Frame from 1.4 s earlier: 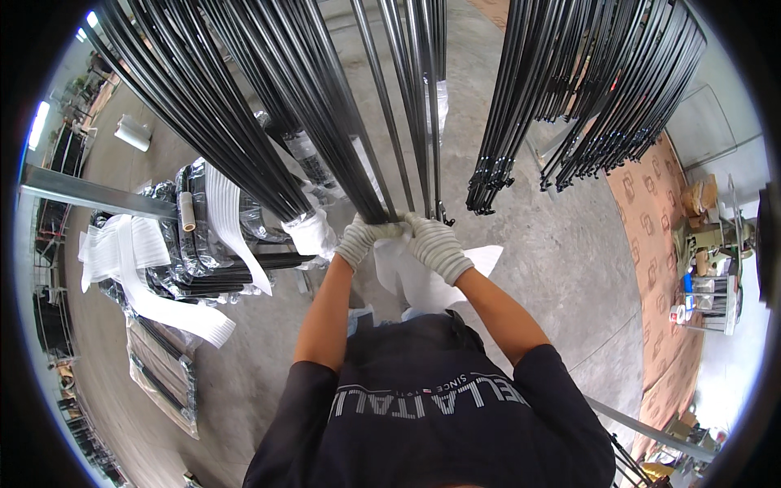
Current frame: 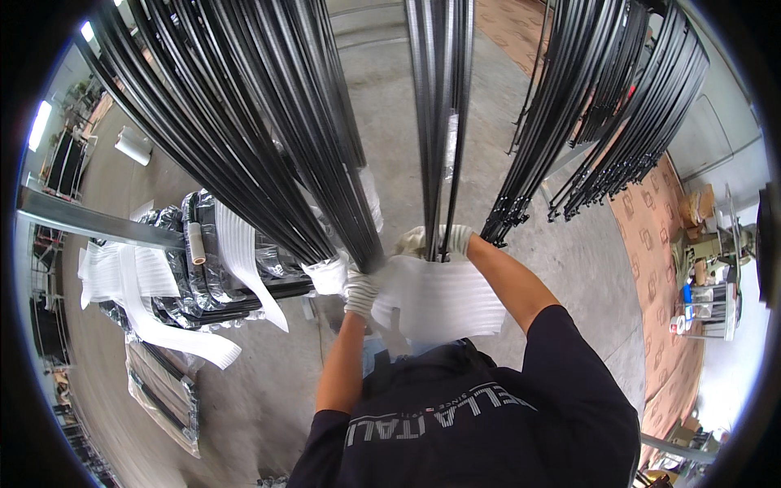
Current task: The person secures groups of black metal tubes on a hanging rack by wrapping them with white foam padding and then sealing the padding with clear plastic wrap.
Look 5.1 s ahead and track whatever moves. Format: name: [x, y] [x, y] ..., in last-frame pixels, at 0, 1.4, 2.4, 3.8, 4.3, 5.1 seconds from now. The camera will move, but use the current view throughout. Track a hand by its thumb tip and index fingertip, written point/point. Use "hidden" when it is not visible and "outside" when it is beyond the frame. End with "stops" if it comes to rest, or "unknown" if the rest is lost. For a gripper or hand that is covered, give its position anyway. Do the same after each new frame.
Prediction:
white foam padding strip: [437, 299] [426, 240] [451, 224] [412, 306] [423, 300] [423, 290]
bundle of black metal tubes: [311, 140] [315, 146] [270, 141] [278, 141] [284, 142] [274, 149]
small group of black metal tubes with brackets: [439, 128] [428, 147] stops
left hand: [394, 263]/[385, 259] [394, 253]/[368, 245] [390, 250]/[377, 240] [397, 252]/[358, 233] [406, 252]/[368, 245] [402, 254]/[403, 231]
right hand: [405, 253]/[394, 255] [462, 218]/[456, 214] [460, 244]/[458, 225] [436, 290]/[430, 293] [438, 295]/[434, 294] [432, 283]/[435, 280]

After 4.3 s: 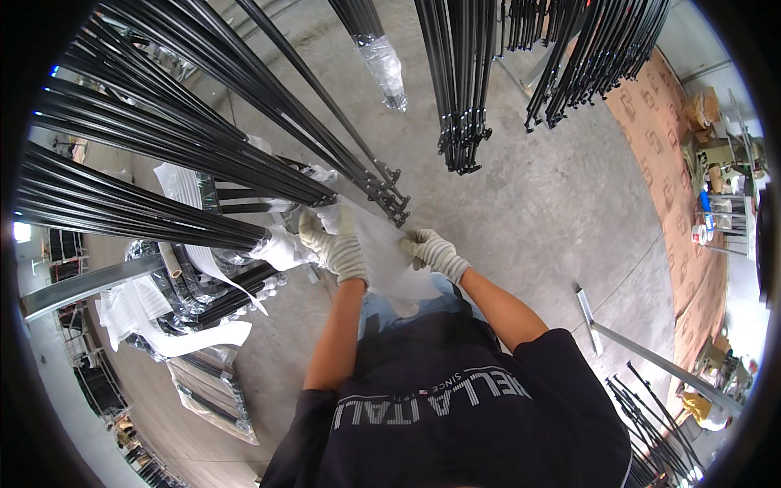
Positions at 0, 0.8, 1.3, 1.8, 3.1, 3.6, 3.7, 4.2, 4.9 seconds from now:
white foam padding strip: [383, 254] [385, 240] [382, 238] [385, 239] [397, 234] [373, 262] [367, 263] [344, 272] [357, 212]
bundle of black metal tubes: [195, 144] [188, 155] [194, 160] [194, 160] [176, 149] [232, 135] [231, 138] [244, 124] [270, 100]
small group of black metal tubes with brackets: [287, 104] [287, 104] [274, 98] [279, 100] [294, 122] stops
left hand: [345, 208]/[306, 212] [346, 209]/[339, 185] [372, 196]/[355, 175] [374, 200]/[362, 190] [321, 230]/[310, 225] [348, 212]/[343, 199] [344, 208]/[333, 196] [335, 208]/[314, 202] [343, 224]/[351, 211]
right hand: [402, 243]/[402, 241] [399, 228]/[405, 223] [403, 229]/[406, 223] [395, 225]/[389, 212] [409, 209]/[415, 207] [376, 266]/[377, 257] [370, 264]/[375, 255] [325, 270]/[316, 234] [284, 218]/[285, 196]

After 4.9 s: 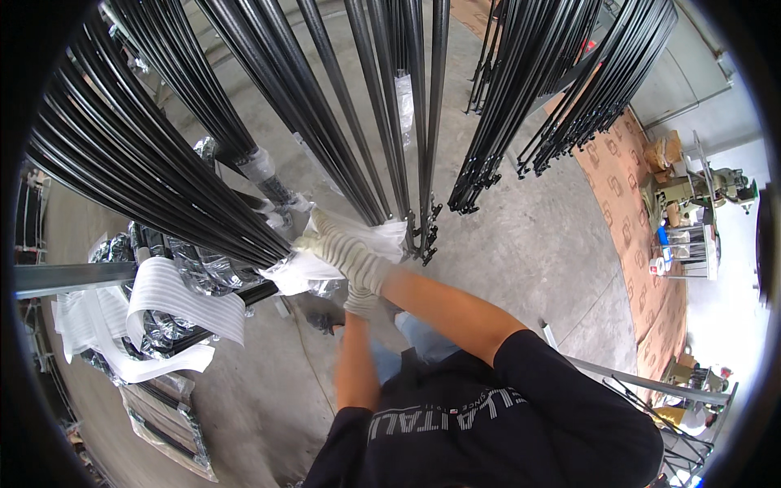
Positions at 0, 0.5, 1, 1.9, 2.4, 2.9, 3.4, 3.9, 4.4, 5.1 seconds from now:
white foam padding strip: [372, 242] [338, 243] [332, 241] [340, 242] [395, 260] [374, 269] [375, 278] [385, 290] [391, 281] [399, 291]
bundle of black metal tubes: [305, 110] [291, 114] [285, 116] [306, 137] [288, 142] [237, 152] [232, 151] [226, 146] [226, 145] [318, 120]
small group of black metal tubes with brackets: [403, 122] [406, 105] [394, 104] [433, 116] [433, 116] [433, 116] [433, 116] [433, 116] [433, 116] [349, 96]
left hand: [354, 253]/[358, 241] [340, 241]/[351, 230] [364, 260]/[362, 250] [367, 242]/[359, 243] [391, 223]/[392, 221] [363, 230]/[364, 229] [364, 238]/[365, 237] [376, 255]/[378, 255] [347, 234]/[347, 232] [406, 217]/[389, 203]
right hand: [301, 239]/[299, 216] [400, 230]/[403, 224] [367, 248]/[386, 214] [386, 257]/[375, 242] [402, 272]/[395, 246] [403, 235]/[392, 201] [394, 301]/[389, 266] [407, 327]/[396, 263] [414, 298]/[415, 277] [398, 269]/[397, 261]

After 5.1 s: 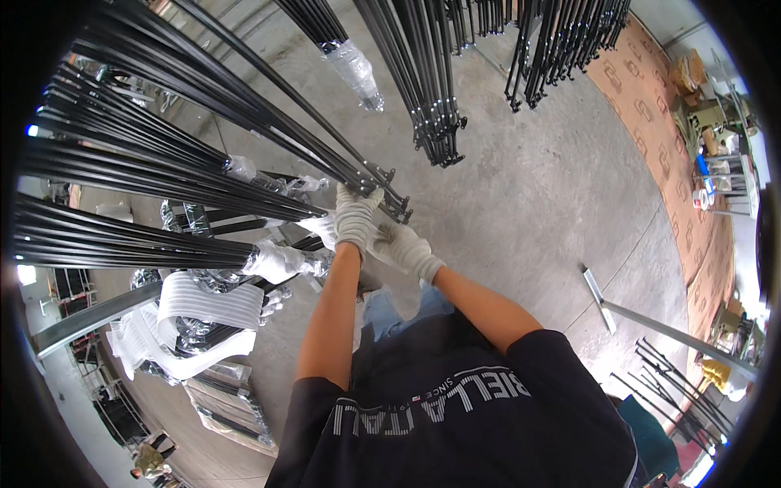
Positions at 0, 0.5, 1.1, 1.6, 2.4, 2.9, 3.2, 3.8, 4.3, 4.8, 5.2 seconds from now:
white foam padding strip: [381, 262] [366, 244] [373, 242] [374, 220] [384, 219] [389, 230] [378, 230] [373, 223] [371, 225] [369, 220] [383, 213]
small group of black metal tubes with brackets: [250, 107] [235, 115] [227, 109] [248, 100] [232, 127] [243, 127] [254, 120] [202, 122] [214, 119] [209, 117] [217, 115]
left hand: [374, 188]/[357, 176] [369, 214]/[358, 198] [357, 215]/[347, 206] [371, 238]/[358, 245] [369, 203]/[368, 196] [368, 216]/[369, 203] [371, 217]/[377, 211] [356, 183]/[349, 181] [357, 202]/[356, 200] [366, 177]/[365, 167] [359, 201]/[365, 196]
right hand: [374, 241]/[375, 233] [372, 238]/[370, 229] [378, 235]/[380, 226] [394, 216]/[393, 202] [379, 204]/[375, 194] [380, 209]/[377, 204] [379, 200]/[377, 193] [365, 195]/[363, 191] [361, 193]/[359, 192] [358, 192]/[351, 185] [361, 185]/[356, 183]

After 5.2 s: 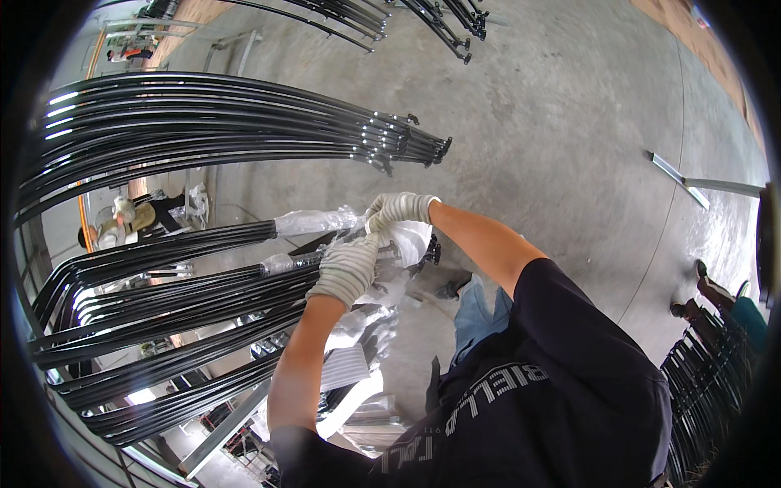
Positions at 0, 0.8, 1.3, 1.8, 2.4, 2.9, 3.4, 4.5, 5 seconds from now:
white foam padding strip: [405, 242] [386, 230] [385, 260] [415, 251] [434, 201] [426, 212] [425, 228] [382, 219] [397, 222]
bundle of black metal tubes: [183, 351] [183, 351] [208, 340] [204, 335] [239, 324] [239, 324] [239, 324] [254, 265] [240, 275]
small group of black metal tubes with brackets: [195, 305] [190, 306] [206, 292] [216, 260] [295, 170] [285, 161] [285, 183] [271, 215] [271, 215]
left hand: [368, 256]/[371, 247] [365, 259]/[370, 248] [404, 279]/[381, 267] [399, 282]/[365, 273] [407, 261]/[379, 257] [419, 253]/[394, 253] [399, 266]/[399, 266] [387, 251]/[363, 247] [377, 257]/[358, 249]
right hand: [369, 232]/[367, 229] [343, 212]/[352, 210] [360, 236]/[364, 230] [363, 218]/[366, 221] [381, 169]/[386, 171] [378, 191]/[383, 196] [375, 211]/[377, 219] [348, 230]/[347, 222] [382, 209]/[382, 201]

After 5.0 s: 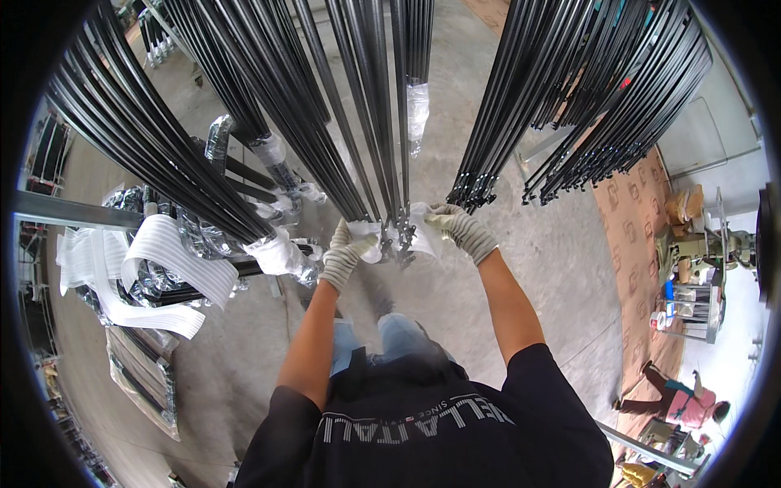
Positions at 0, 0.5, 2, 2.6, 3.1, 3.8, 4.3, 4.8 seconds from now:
white foam padding strip: [417, 232] [414, 260] [391, 271] [377, 267] [380, 271] [395, 259] [412, 234] [407, 227]
bundle of black metal tubes: [299, 116] [291, 122] [291, 124] [293, 111] [307, 119] [319, 124] [305, 133] [314, 134]
small group of black metal tubes with brackets: [376, 116] [367, 129] [333, 129] [343, 120] [352, 124] [358, 140] stops
left hand: [374, 234]/[362, 214] [383, 225]/[355, 203] [380, 211]/[329, 190] [358, 244]/[368, 217] [364, 238]/[364, 218] [366, 224]/[365, 217] [356, 227]/[359, 219] [396, 231]/[331, 214]
right hand: [427, 216]/[423, 210] [408, 224]/[408, 207] [390, 249]/[392, 247] [362, 253]/[351, 243] [359, 245]/[351, 239] [397, 253]/[400, 235] [419, 236]/[440, 216] [407, 226]/[409, 222]

